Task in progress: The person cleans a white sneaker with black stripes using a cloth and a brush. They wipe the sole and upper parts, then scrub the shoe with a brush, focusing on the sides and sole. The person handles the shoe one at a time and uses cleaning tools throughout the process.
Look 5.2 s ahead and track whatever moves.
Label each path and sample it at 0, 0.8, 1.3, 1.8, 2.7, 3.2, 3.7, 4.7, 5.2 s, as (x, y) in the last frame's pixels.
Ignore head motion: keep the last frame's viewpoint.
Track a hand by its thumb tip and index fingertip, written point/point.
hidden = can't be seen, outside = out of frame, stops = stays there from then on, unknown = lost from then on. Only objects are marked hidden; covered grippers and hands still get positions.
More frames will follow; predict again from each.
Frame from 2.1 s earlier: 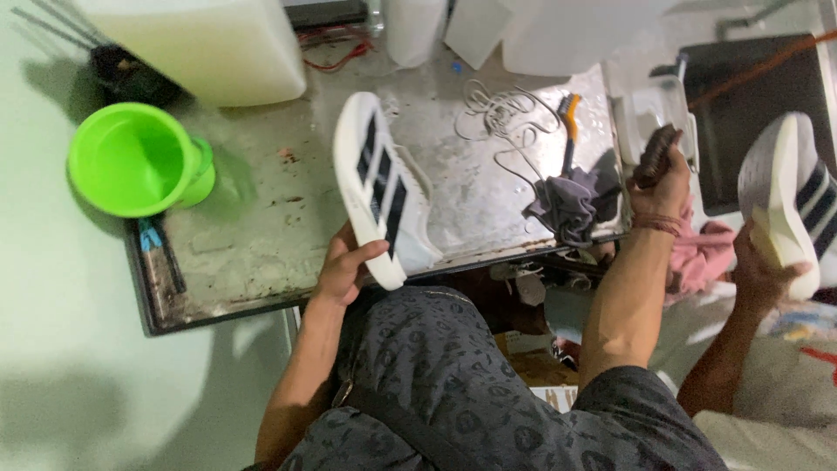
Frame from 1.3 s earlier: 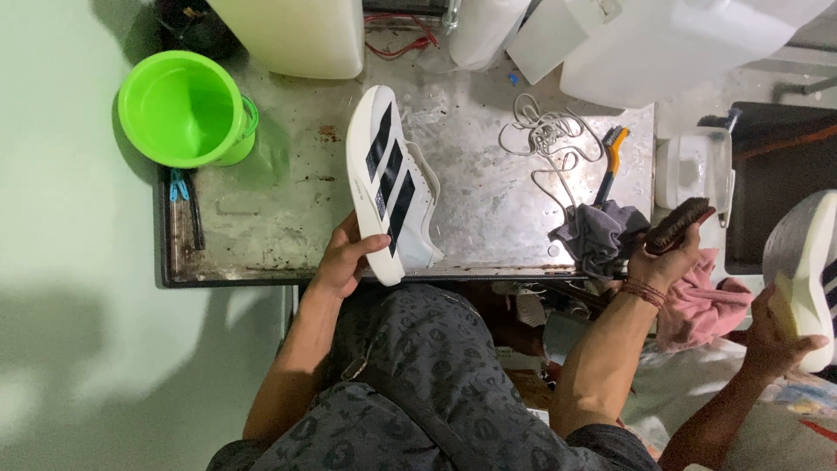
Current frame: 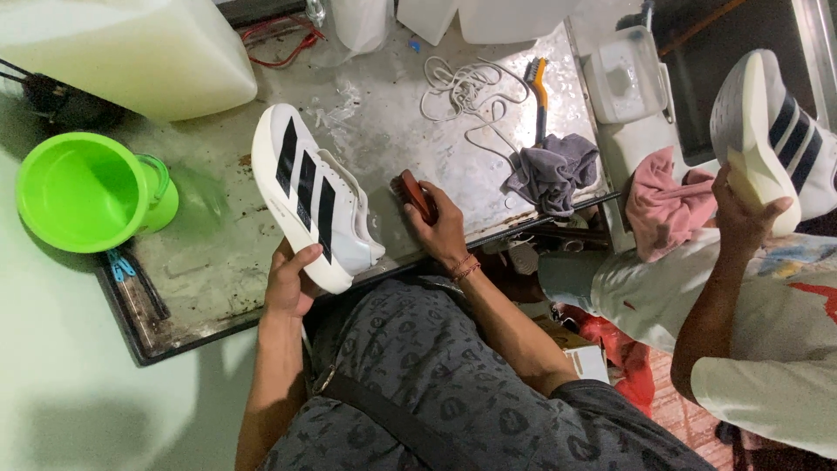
brown wooden shoe brush: (413, 195) (419, 191) (428, 193) (433, 192) (434, 191) (437, 190) (438, 187) stops
left hand: (321, 246)/(315, 228) (331, 247)/(327, 224) (326, 263)/(325, 220) (322, 260)/(319, 216) (323, 263)/(321, 225) (323, 264)/(321, 225) (327, 258)/(324, 218) stops
right hand: (406, 206)/(419, 182) (411, 198)/(422, 180) (420, 199)/(433, 182) (425, 200)/(439, 181) (430, 193)/(441, 177) (433, 194)/(444, 180) (437, 191)/(446, 179) stops

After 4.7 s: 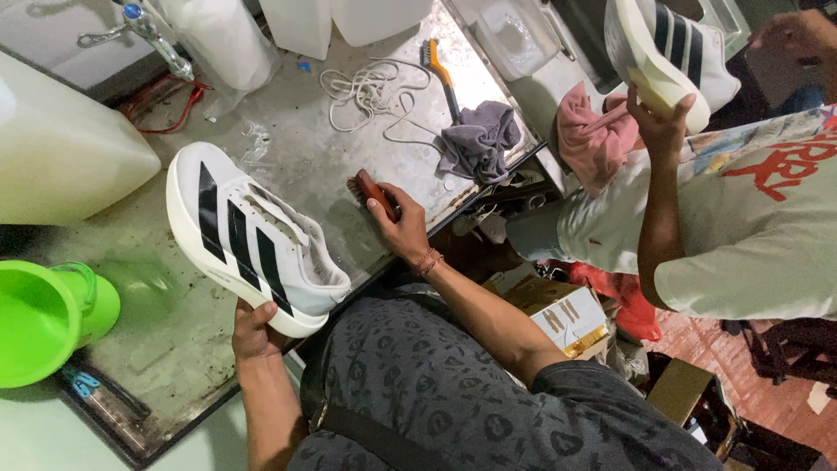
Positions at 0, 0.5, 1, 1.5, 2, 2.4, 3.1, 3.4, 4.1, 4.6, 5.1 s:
white sneaker with black stripes: (250, 241) (248, 241) (259, 248) (266, 248) (269, 247) (267, 244) (266, 243) (266, 247) (267, 245) (264, 245) (259, 248)
left hand: (280, 298)/(260, 259) (279, 298)/(260, 260) (283, 305)/(268, 267) (289, 305)/(275, 269) (288, 301)/(277, 266) (286, 297)/(276, 259) (287, 296)/(272, 259) stops

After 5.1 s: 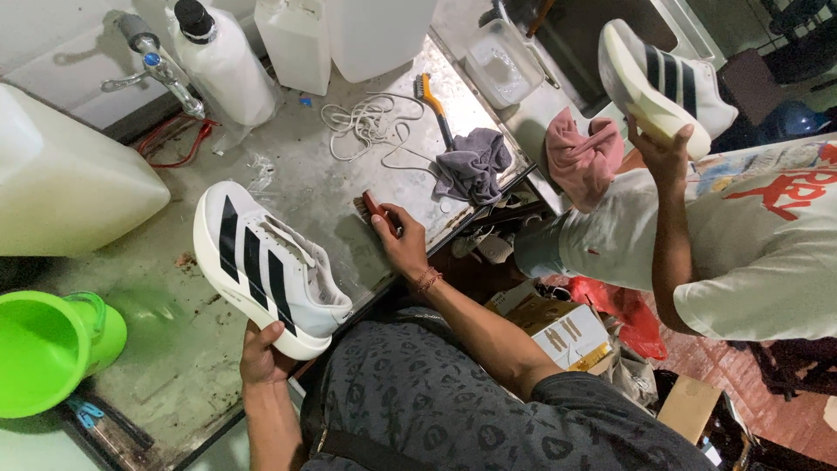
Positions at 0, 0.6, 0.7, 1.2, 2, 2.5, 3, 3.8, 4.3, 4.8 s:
white sneaker with black stripes: (264, 271) (264, 267) (265, 268) (264, 266) (244, 291) (247, 289) (253, 296) (263, 285) (254, 289) (259, 285)
brown wooden shoe brush: (375, 213) (377, 212) (377, 212) (387, 204) (448, 141) (437, 133) (440, 133) (409, 171) (506, 88) (484, 115)
left hand: (285, 321)/(274, 283) (284, 320)/(273, 285) (284, 317)/(272, 284) (282, 316)/(272, 282) (272, 337)/(254, 305) (266, 335)/(253, 301) (270, 335)/(263, 307) (284, 331)/(272, 296) (279, 342)/(262, 301) (286, 334)/(266, 298)
right hand: (375, 217)/(382, 204) (375, 216)/(382, 204) (375, 216)/(382, 204) (385, 203)/(389, 194) (446, 139)/(454, 134) (437, 127)/(441, 129) (441, 131)/(445, 130) (407, 173)/(416, 161) (507, 80)/(508, 95) (488, 108)/(483, 115)

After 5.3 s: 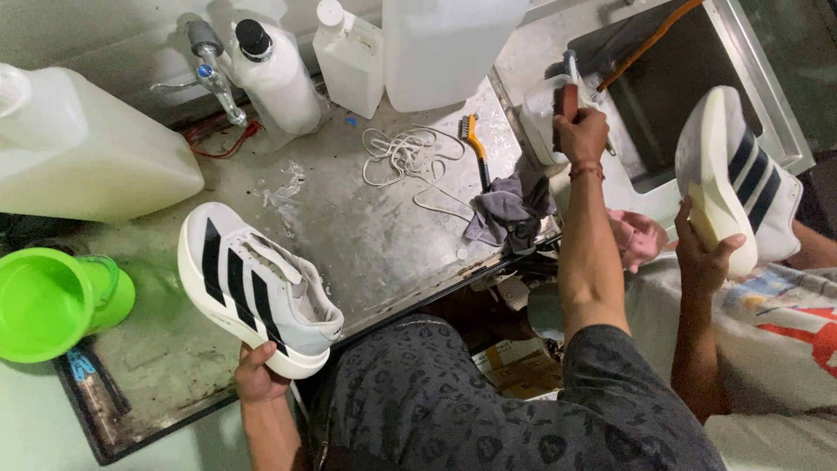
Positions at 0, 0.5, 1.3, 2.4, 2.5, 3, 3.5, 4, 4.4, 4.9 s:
white sneaker with black stripes: (254, 290) (269, 296) (282, 264) (260, 292) (255, 293) (255, 300) (231, 301) (235, 288) (246, 280) (247, 281)
brown wooden shoe brush: (566, 110) (552, 112) (588, 118) (283, 251) (264, 271) (277, 251) (264, 288) (249, 280) (236, 261) (235, 230)
left hand: (271, 345)/(259, 302) (294, 348)/(272, 306) (296, 315)/(287, 283) (259, 327)/(259, 295) (252, 328)/(257, 300) (255, 337)/(256, 309) (239, 350)/(236, 312) (244, 329)/(214, 284) (261, 322)/(219, 271) (266, 331)/(217, 275)
right hand: (559, 122)/(564, 120) (550, 129)/(557, 130) (601, 103)/(605, 109) (285, 267)/(285, 242) (271, 290)/(268, 263) (286, 269)/(282, 243) (272, 310)/(267, 277) (254, 306)/(263, 261) (234, 288)/(245, 250) (227, 249)/(238, 214)

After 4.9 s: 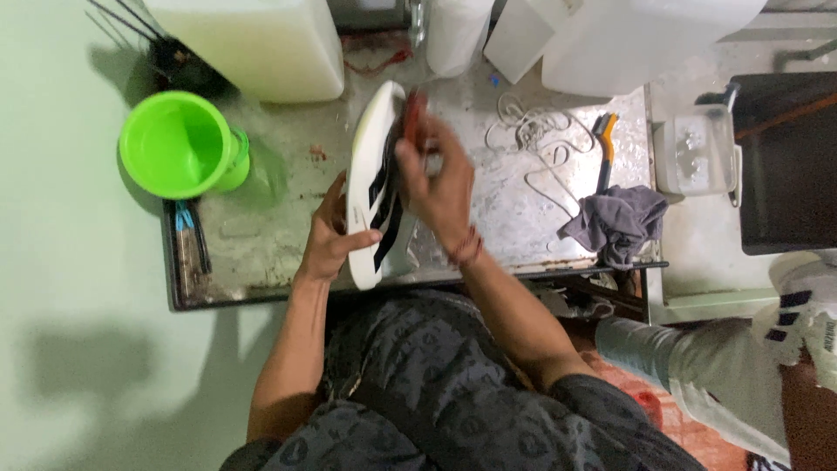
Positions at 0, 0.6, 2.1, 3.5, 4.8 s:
white sneaker with black stripes: (379, 186) (362, 170) (350, 171) (372, 151) (393, 171)
brown wooden shoe brush: (411, 128) (380, 207) (365, 193) (397, 151) (469, 117)
left hand: (383, 237)/(352, 171) (341, 191)/(348, 157) (335, 191)/(336, 139) (375, 186)/(344, 124) (404, 235)/(348, 123)
right hand: (400, 143)/(415, 114) (392, 230)/(387, 199) (361, 218)/(370, 176) (384, 166)/(398, 132) (470, 124)/(488, 89)

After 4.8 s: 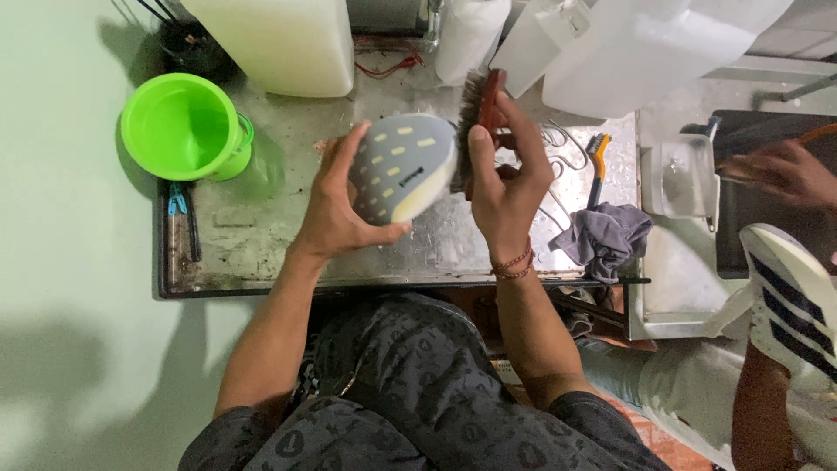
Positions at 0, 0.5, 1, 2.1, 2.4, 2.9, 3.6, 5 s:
white sneaker with black stripes: (403, 167) (383, 144) (384, 147) (370, 129) (375, 127) (379, 137) (372, 146) (382, 150)
brown wooden shoe brush: (483, 120) (433, 166) (451, 83) (423, 131) (433, 139) (420, 131) (427, 96) (454, 141)
left hand: (409, 231)/(363, 117) (386, 202)/(335, 105) (378, 196)/(353, 109) (382, 188)/(329, 97) (386, 194)/(332, 97) (367, 176)/(355, 101) (366, 207)/(342, 105) (392, 221)/(343, 116)
right hand: (484, 127)/(503, 96) (434, 170)/(447, 143) (442, 97)/(463, 64) (412, 143)/(431, 116) (423, 152)/(445, 121) (416, 140)/(435, 112) (422, 113)/(439, 76) (445, 156)/(467, 125)

